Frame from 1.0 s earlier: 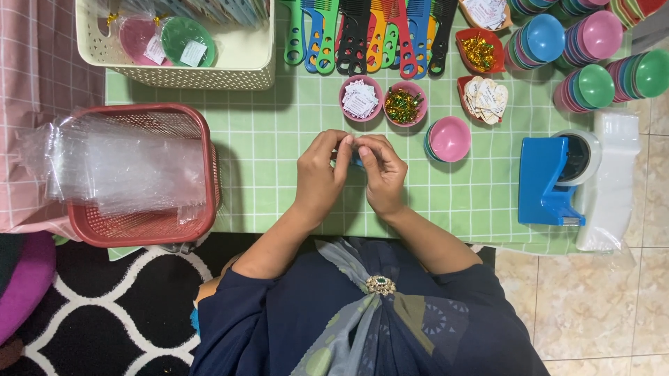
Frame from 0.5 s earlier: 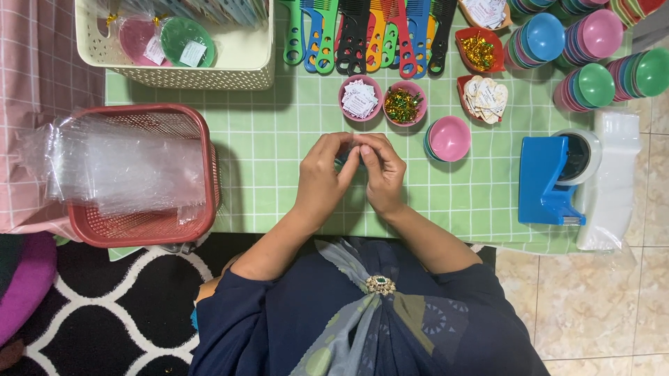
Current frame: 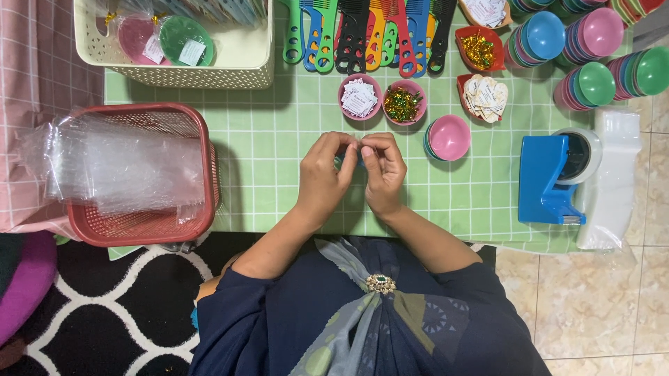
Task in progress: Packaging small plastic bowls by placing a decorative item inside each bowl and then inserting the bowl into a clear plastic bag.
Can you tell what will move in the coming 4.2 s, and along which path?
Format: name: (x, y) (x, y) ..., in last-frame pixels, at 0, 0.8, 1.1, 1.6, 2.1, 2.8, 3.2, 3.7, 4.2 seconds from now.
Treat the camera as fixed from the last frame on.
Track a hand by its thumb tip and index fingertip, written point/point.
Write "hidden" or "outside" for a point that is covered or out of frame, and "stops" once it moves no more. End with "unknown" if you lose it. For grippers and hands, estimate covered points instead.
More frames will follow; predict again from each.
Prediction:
left hand: (354, 146)/(356, 146) (351, 146)/(357, 141) (354, 150)/(354, 146) (352, 149)/(351, 148) (349, 141)/(351, 148) (355, 150)/(355, 150) (354, 144)/(354, 148) (360, 148)/(357, 148) (342, 142)/(342, 144)

